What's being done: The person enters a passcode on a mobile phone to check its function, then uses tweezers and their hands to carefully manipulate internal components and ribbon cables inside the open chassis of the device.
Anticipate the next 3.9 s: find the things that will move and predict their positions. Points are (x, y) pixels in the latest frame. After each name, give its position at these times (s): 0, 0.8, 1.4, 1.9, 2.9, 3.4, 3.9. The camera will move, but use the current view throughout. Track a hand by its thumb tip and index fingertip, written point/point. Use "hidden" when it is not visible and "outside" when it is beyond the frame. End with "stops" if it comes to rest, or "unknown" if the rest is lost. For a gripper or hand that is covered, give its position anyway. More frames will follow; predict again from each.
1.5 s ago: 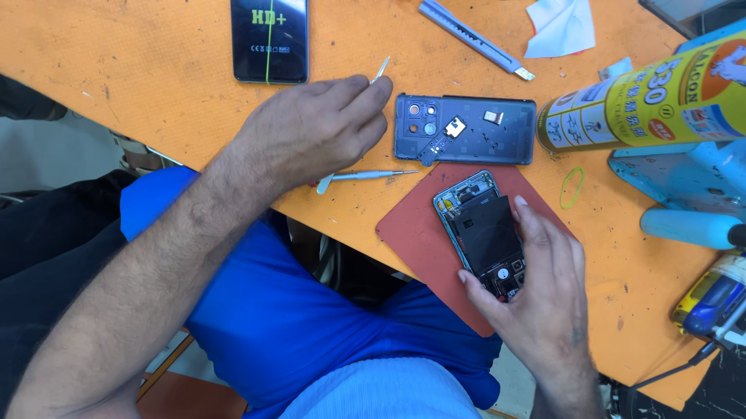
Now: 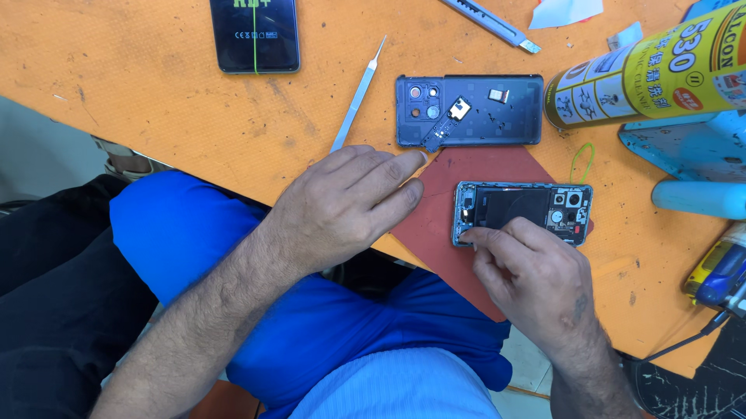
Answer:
open phone chassis: (522, 215) (523, 216) (521, 217) (521, 217) (497, 245) (495, 246) (517, 232)
yellow spray can: (653, 77) (653, 77) (653, 77) (653, 77) (658, 120) outside outside
left hand: (399, 204)/(410, 185) (397, 208)/(410, 188) (394, 207)/(409, 188) (396, 208)/(409, 188) (612, 181)/(642, 75) (516, 77)/outside outside
right hand: (477, 252)/(470, 236) (472, 254)/(474, 243) (467, 256)/(467, 241) (463, 267)/(468, 250) (521, 283)/(552, 219) (526, 284)/(557, 219) (542, 269)/(590, 208)

